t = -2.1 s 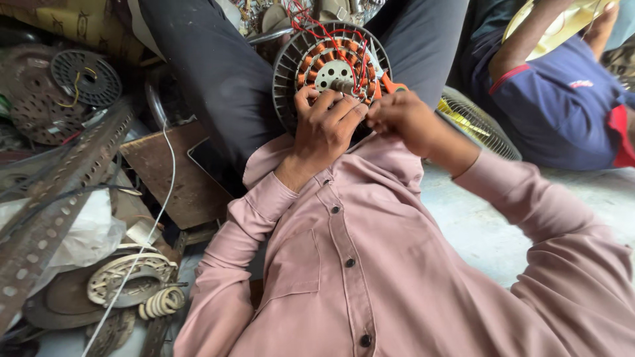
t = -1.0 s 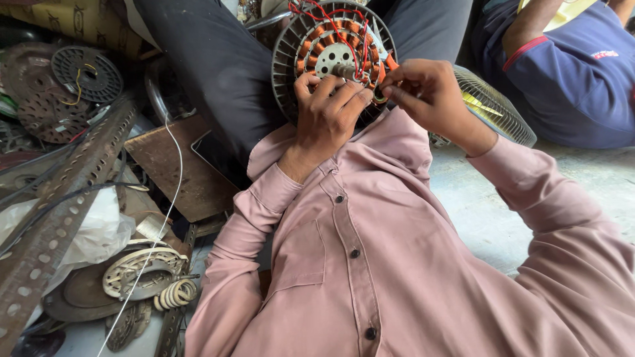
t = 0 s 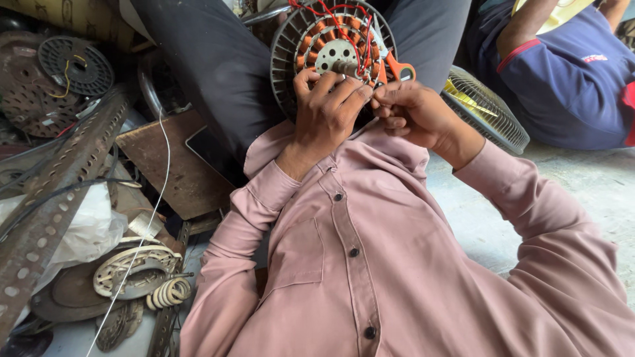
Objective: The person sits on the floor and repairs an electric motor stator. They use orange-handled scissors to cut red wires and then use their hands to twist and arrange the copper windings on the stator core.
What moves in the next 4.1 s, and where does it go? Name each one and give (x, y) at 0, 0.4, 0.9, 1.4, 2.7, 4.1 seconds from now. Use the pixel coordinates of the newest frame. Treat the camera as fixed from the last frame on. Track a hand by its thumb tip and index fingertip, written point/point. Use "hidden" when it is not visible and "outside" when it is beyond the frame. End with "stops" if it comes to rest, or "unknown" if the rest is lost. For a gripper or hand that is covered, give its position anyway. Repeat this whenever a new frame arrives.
right hand: (380, 105)/(379, 101) (380, 100)/(381, 106) (383, 99)/(376, 106) (382, 100)/(379, 107) (379, 112)/(382, 107) (389, 96)/(386, 97)

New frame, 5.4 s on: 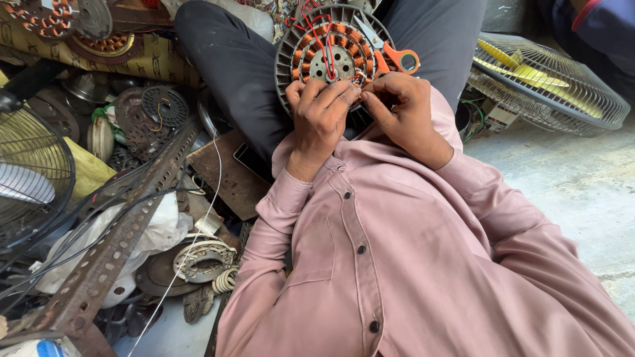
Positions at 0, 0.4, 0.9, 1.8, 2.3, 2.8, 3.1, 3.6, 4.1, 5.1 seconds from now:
motor stator with copper windings and red wires: (331, 64) (338, 63) (344, 62) (346, 65) (344, 66) stops
left hand: (352, 94)/(356, 87) (339, 97)/(341, 80) (342, 86)/(353, 73) (338, 83)/(337, 79) (336, 80)/(335, 77) (335, 80)/(334, 79) (333, 88)/(333, 80) (351, 92)/(343, 85) (351, 91)/(345, 85) (351, 93)/(349, 88)
right hand: (365, 93)/(369, 92) (354, 102)/(360, 89) (352, 105)/(358, 95) (362, 102)/(361, 87) (355, 105)/(361, 90) (353, 104)/(361, 88) (357, 102)/(362, 91) (360, 102)/(363, 90) (362, 101)/(363, 90) (366, 103)/(365, 92)

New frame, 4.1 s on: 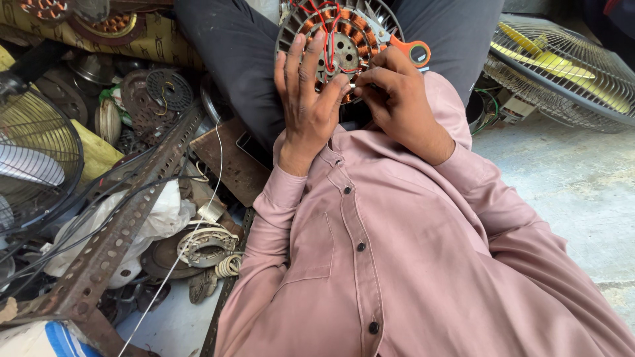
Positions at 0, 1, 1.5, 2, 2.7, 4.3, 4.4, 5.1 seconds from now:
motor stator with copper windings and red wires: (334, 53) (336, 56) (340, 55) (335, 56) (315, 65) (309, 80) (307, 76) (307, 69)
left hand: (348, 82)/(343, 76) (349, 84)/(346, 79) (336, 78)/(331, 71) (328, 79)/(326, 71) (334, 89)/(335, 77) (326, 98)/(324, 97) (325, 95)/(322, 96) (321, 90)/(325, 83)
right hand: (359, 93)/(361, 81) (363, 95)/(362, 84) (346, 96)/(352, 81) (354, 95)/(362, 77) (351, 90)/(347, 79) outside outside (353, 89)/(353, 84)

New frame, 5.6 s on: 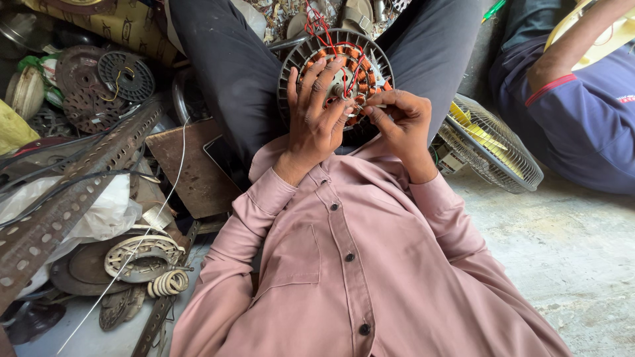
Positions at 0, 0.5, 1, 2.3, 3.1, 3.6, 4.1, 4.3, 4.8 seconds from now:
motor stator with copper windings and red wires: (336, 82) (334, 83) (332, 82) (345, 81) (351, 72) (350, 73) (350, 74) (351, 69) (350, 68)
short white insulating sleeve: (374, 107) (372, 104) hidden hidden hidden (374, 91) (369, 88) (369, 89) hidden
left hand: (351, 104)/(351, 102) (355, 103)/(352, 94) (350, 103)/(352, 98) (353, 93)/(354, 91) (354, 88)/(355, 87) (352, 84)/(363, 62) (353, 86)/(358, 64) (365, 100)/(367, 93) (366, 97)/(377, 80)
right hand: (370, 106)/(372, 102) (366, 103)/(367, 100) (364, 105)/(366, 106) (365, 107)/(370, 98) (372, 91)/(378, 92) (368, 92)/(381, 92) (383, 91)/(382, 85) (383, 95)/(388, 87) (376, 100)/(377, 91)

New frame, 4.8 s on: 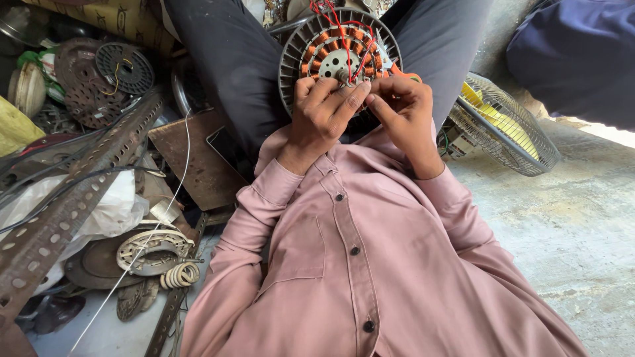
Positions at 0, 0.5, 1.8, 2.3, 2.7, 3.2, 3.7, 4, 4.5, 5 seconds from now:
motor stator with copper windings and red wires: (339, 66) (337, 66) (336, 66) (331, 68) (328, 67) (325, 71) (324, 71) stops
left hand: (356, 96)/(366, 78) (356, 94)/(360, 87) (351, 97)/(355, 90) (346, 94)/(351, 83) (348, 95)/(350, 85) (345, 95)/(353, 73) (345, 96)/(353, 72) (347, 97)/(352, 72) (346, 92)/(349, 67) (346, 95)/(348, 74)
right hand: (368, 97)/(369, 89) (375, 93)/(380, 96) (378, 87)/(377, 88) (367, 95)/(364, 89) (366, 94)/(359, 90) (364, 91)/(360, 89) (363, 90)/(355, 87) (359, 92)/(352, 89) (358, 85)/(358, 83) (356, 98)/(350, 84)

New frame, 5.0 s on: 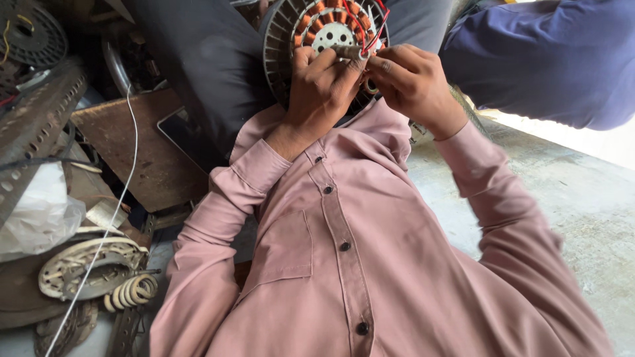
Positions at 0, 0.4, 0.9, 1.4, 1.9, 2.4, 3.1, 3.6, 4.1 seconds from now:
right hand: (370, 76)/(369, 60) (366, 83)/(360, 67) (371, 77)/(372, 66) (371, 73)/(368, 83) (372, 75)/(368, 72) (371, 77)/(369, 76) (376, 86)/(380, 81) (377, 85)/(384, 77) (373, 84)/(379, 77)

